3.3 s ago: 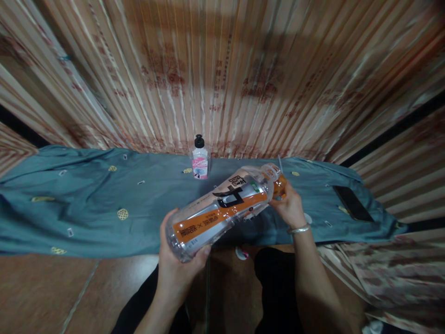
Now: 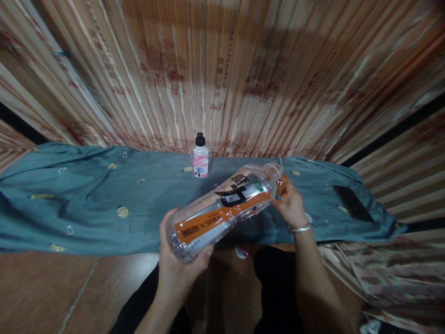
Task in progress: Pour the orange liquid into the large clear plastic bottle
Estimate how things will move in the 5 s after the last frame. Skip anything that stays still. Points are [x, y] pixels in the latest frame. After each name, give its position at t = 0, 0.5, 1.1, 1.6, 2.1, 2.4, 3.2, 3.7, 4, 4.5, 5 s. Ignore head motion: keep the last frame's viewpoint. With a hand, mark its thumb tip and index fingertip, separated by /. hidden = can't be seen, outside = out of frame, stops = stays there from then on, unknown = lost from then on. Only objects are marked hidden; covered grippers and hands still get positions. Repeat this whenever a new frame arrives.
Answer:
large clear plastic bottle with orange label: [222, 210] [223, 210] [223, 209] [223, 209] [223, 209] [223, 209] [224, 208] [227, 208] [229, 209] [230, 207] [234, 205]
left hand: [213, 237]/[178, 211] [214, 238]/[178, 211] [213, 238]/[178, 212] [213, 239]/[178, 211] [213, 240]/[178, 211] [213, 239]/[177, 210] [214, 239]/[179, 211] [215, 240]/[182, 212] [218, 240]/[184, 213] [219, 239]/[186, 211] [222, 242]/[188, 211]

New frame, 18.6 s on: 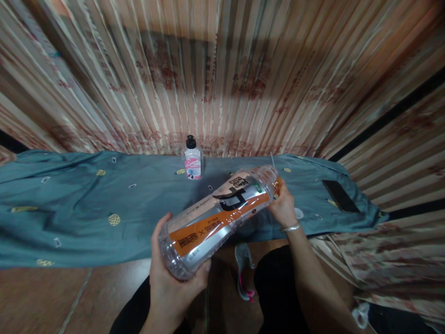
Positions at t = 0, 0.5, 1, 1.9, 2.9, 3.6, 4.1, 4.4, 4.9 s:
left hand: [206, 249]/[170, 215] [209, 248]/[172, 217] [208, 248]/[178, 218] [208, 248]/[177, 217] [208, 249]/[174, 219] [213, 247]/[178, 218] [213, 245]/[180, 218] stops

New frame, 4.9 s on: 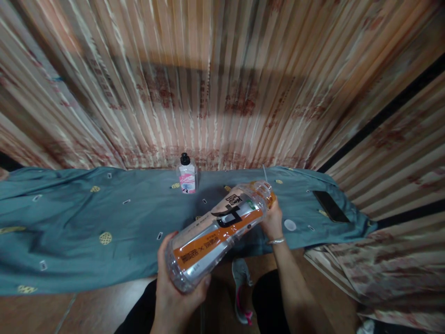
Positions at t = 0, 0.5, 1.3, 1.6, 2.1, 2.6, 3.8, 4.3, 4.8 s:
left hand: [208, 262]/[176, 234] [210, 263]/[176, 234] [210, 265]/[177, 234] [209, 267]/[176, 235] [211, 268]/[177, 233] [210, 272]/[175, 232] [216, 276]/[183, 239] [216, 273]/[182, 238] [218, 277]/[183, 241]

